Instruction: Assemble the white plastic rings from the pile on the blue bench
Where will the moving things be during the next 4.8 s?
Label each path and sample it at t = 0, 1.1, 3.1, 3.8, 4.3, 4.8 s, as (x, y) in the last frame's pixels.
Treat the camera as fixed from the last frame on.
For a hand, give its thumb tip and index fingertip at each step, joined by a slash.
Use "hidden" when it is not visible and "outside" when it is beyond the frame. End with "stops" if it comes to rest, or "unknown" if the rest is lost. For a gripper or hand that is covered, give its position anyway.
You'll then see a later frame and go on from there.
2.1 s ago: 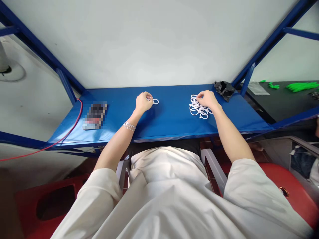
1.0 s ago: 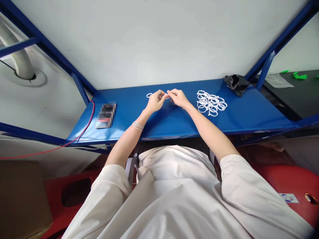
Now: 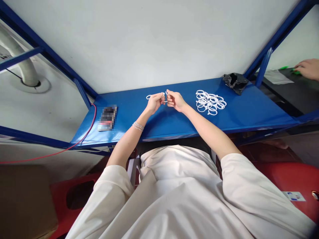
left hand: (164, 89)/(161, 100) (167, 96)/(165, 103) (162, 98)/(161, 101) (159, 97)/(159, 98) (155, 98)/(156, 99) (158, 97)/(157, 97)
right hand: (162, 85)/(170, 96) (165, 95)/(167, 103) unknown

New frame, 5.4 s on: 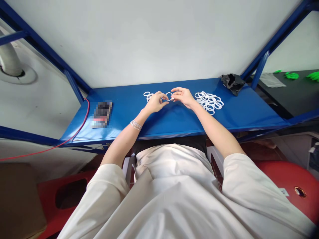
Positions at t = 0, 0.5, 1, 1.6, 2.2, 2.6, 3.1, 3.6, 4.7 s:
right hand: (169, 97)/(171, 92) (169, 100)/(171, 95) (171, 102)/(172, 97) (169, 103)/(172, 97) (170, 103)/(172, 97) (170, 103)/(172, 96) (169, 103)/(172, 95) (169, 103)/(171, 96) (167, 99)/(170, 100)

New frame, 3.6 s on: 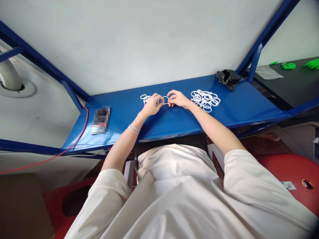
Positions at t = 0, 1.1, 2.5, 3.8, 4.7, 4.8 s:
left hand: (163, 104)/(163, 103) (163, 99)/(162, 100) (163, 94)/(159, 104) (162, 93)/(160, 102) (163, 97)/(160, 104) (164, 97)/(160, 104)
right hand: (165, 104)/(168, 97) (163, 101)/(166, 101) (159, 103)/(163, 99) (160, 104)/(163, 97) (162, 102)/(163, 105) (162, 102)/(164, 105)

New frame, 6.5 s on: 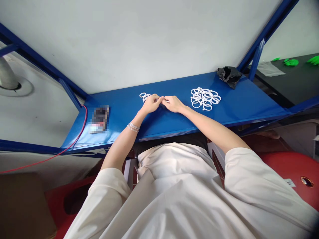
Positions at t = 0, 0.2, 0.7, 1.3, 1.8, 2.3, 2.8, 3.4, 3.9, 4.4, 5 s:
left hand: (165, 96)/(158, 105) (165, 97)/(159, 105) (165, 98)/(159, 105) (165, 97)/(158, 105) (163, 97)/(158, 106) (165, 98)/(159, 106) (164, 99)/(159, 106) (164, 98)/(158, 105) (166, 98)/(160, 104) (164, 100)/(162, 102) (159, 93)/(156, 97)
right hand: (162, 100)/(166, 105) (162, 101)/(166, 105) (162, 103)/(164, 106) (162, 101)/(167, 105) (162, 102)/(167, 105) (162, 102)/(167, 105) (162, 103)/(167, 105) (162, 103)/(168, 105) (162, 101)/(168, 104) (162, 104)/(167, 103) (166, 96)/(170, 93)

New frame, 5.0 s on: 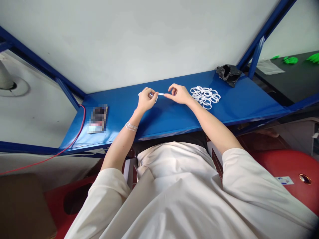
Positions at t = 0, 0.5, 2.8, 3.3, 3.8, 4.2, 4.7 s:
white plastic ring: (160, 94) (154, 98) (160, 100) stops
left hand: (158, 92)/(155, 96) (150, 94)/(148, 94) unknown
right hand: (165, 95)/(169, 91) (186, 85)/(189, 84) (181, 85)/(181, 82) (183, 85)/(180, 84) (178, 91)/(174, 87) (175, 93)/(171, 89) (174, 93)/(170, 90)

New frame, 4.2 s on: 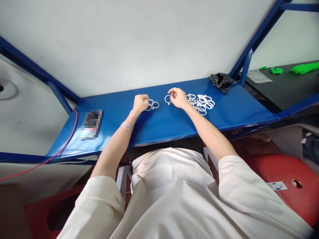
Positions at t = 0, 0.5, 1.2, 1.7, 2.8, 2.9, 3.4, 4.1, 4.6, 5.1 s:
white plastic ring: hidden hidden hidden hidden (188, 97) (187, 97) (182, 96) (163, 103) stops
left hand: (147, 102)/(146, 104) (148, 102)/(145, 103) (145, 101)/(145, 103) (152, 105)/(155, 104) (152, 100)/(148, 101) (152, 99)/(148, 101) (152, 99)/(148, 101) (162, 104)/(160, 104) stops
right hand: (172, 98)/(168, 94) (171, 98)/(167, 95) (169, 99)/(167, 95) (167, 101)/(165, 97) (186, 95)/(186, 92) (186, 94)/(185, 92) (183, 93)/(181, 92) (161, 103)/(162, 99) (159, 103)/(162, 103) (158, 102)/(162, 104)

